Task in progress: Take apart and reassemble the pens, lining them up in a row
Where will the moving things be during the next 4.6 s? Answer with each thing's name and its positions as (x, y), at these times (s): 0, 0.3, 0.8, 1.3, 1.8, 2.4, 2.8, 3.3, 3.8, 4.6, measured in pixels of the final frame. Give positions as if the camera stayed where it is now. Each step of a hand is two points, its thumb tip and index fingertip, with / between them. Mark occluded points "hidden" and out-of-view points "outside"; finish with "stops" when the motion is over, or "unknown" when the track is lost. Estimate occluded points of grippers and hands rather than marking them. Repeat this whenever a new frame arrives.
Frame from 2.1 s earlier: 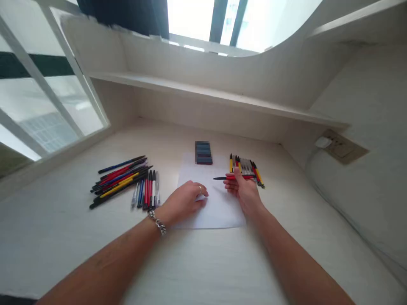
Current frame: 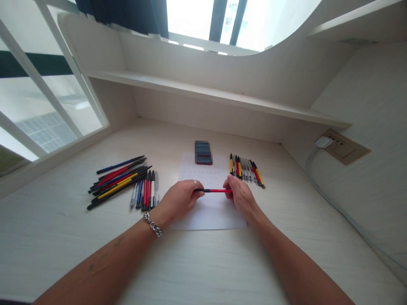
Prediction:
red pen with black grip: (214, 191) (210, 191) (269, 170) (260, 174) (261, 174) stops
black click pen (barrel): (107, 198) (107, 198) (107, 198) (107, 198) (107, 198) (107, 198) (113, 193) (119, 188) (205, 178) (210, 184)
left hand: (203, 192)/(204, 193) (197, 185)/(199, 182) (199, 188)/(201, 185) (199, 191)/(202, 187) (199, 192)/(202, 189) (190, 181)/(191, 181) (130, 181)/(130, 181) (119, 188)/(118, 190) (196, 180)/(195, 180) (199, 184)/(201, 180)
right hand: (230, 176)/(224, 189) (222, 197)/(215, 197) (271, 175)/(271, 177) (265, 177)/(266, 179) (265, 177)/(264, 179) (218, 194)/(214, 195) (219, 193)/(215, 194) (220, 192)/(216, 193) (220, 195)/(216, 195) (228, 183)/(223, 182)

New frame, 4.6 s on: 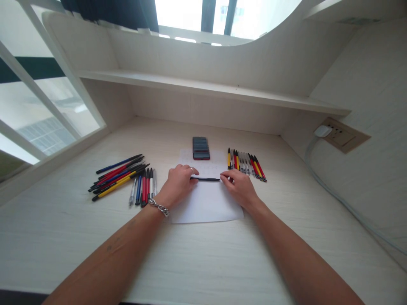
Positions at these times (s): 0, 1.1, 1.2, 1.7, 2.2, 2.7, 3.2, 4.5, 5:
black click pen (barrel): (206, 179) (204, 180) (204, 181) (207, 181) (207, 180) (207, 180) (207, 180) (195, 179) (185, 173)
thin ink refill: hidden hidden hidden hidden hidden hidden hidden (206, 178) (198, 171)
left hand: (196, 179)/(198, 175) (201, 183)/(204, 181) (202, 183)/(205, 181) (202, 181)/(205, 186) (201, 181)/(203, 184) (201, 181)/(202, 184) (201, 180)/(202, 184) (193, 183)/(203, 180) (183, 177)/(191, 173)
right hand: (224, 177)/(220, 176) (217, 177)/(213, 185) (216, 177)/(215, 188) (215, 181)/(212, 181) (217, 178)/(215, 182) (216, 181)/(214, 179) (214, 182)/(213, 177) (219, 180)/(217, 177) (219, 179)/(216, 174)

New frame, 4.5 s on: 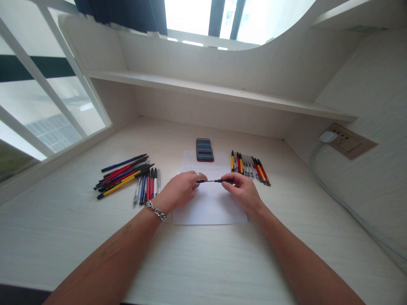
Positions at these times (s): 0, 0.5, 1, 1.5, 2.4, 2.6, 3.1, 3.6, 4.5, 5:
black click pen (barrel): (201, 181) (191, 175) (189, 175) (191, 176) (191, 176) (192, 176) (190, 170) (202, 180) (197, 177) (201, 182)
black pen tip section: (224, 180) (223, 180) (208, 173) stops
thin ink refill: (211, 180) (203, 173) (197, 175) (198, 176) (201, 175) (203, 176) (209, 180) stops
left hand: (198, 185)/(207, 182) (188, 178)/(196, 175) (192, 177)/(196, 176) (194, 178)/(196, 177) (193, 177)/(196, 176) (195, 178)/(199, 176) (192, 173)/(195, 171) (204, 183)/(207, 179) (198, 180)/(202, 177) (205, 184)/(211, 182)
right hand: (224, 183)/(222, 179) (224, 181)/(221, 177) (209, 174)/(207, 172) (213, 175)/(208, 175) (211, 173)/(208, 171) (211, 175)/(207, 176) (219, 181)/(215, 182) (213, 177)/(207, 181) (217, 185)/(211, 184) (212, 185)/(209, 181)

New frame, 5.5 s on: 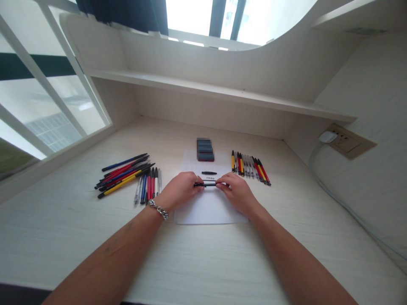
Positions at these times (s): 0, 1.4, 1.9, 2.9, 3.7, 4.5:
black click pen (barrel): (200, 185) (204, 178) (204, 178) (202, 174) (194, 170) (199, 175)
thin ink refill: (212, 184) (213, 180) (213, 180) (213, 180) (219, 168) (217, 169)
left hand: (204, 187)/(205, 185) (206, 182)/(207, 180) (205, 183)/(206, 181) (203, 179)/(205, 176) (195, 174)/(197, 172) (201, 180)/(204, 178)
right hand: (219, 185)/(216, 184) (220, 181)/(216, 179) (220, 180)/(217, 180) (222, 179)/(220, 177) (232, 172)/(227, 170) (219, 176)/(219, 166)

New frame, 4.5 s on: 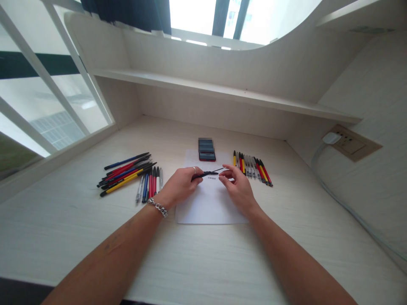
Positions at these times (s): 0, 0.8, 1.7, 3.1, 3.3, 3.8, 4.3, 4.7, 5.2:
black click pen (barrel): (201, 175) (197, 174) (202, 179) (201, 177) (202, 178) (210, 182) stops
black pen tip section: (212, 173) (212, 173) (212, 173) (231, 176) (229, 177) hidden hidden hidden hidden
thin ink refill: (219, 169) (224, 170) (215, 179) (216, 176) (215, 177) hidden hidden hidden hidden
left hand: (202, 180)/(206, 178) (196, 178)/(199, 176) (201, 182)/(204, 180) (199, 180)/(202, 178) (199, 181)/(204, 179) (206, 186)/(211, 185) stops
right hand: (221, 176)/(221, 166) (233, 173)/(229, 171) (222, 181)/(218, 174) (235, 177)/(230, 175) (232, 179)/(227, 176) (224, 180)/(221, 181) (225, 182)/(222, 182) (225, 182)/(222, 181) (224, 182)/(221, 185)

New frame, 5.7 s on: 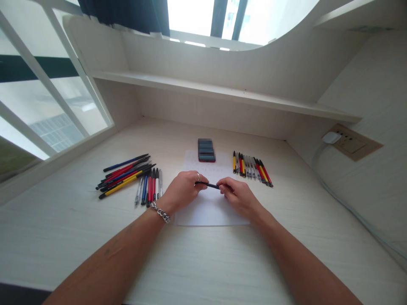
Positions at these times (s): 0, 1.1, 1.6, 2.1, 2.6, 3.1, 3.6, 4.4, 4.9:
black click pen (barrel): (211, 186) (247, 178) (241, 176) (240, 176) (251, 178) (257, 179) (256, 176) (265, 172) (268, 170)
left hand: (205, 185)/(210, 184) (209, 194)/(211, 190) stops
right hand: (221, 187)/(216, 188) (231, 173)/(236, 175) (226, 174)/(226, 176) (226, 178)/(225, 180) (247, 163)/(240, 171) (275, 159)/(261, 174) (277, 157)/(258, 169) unknown

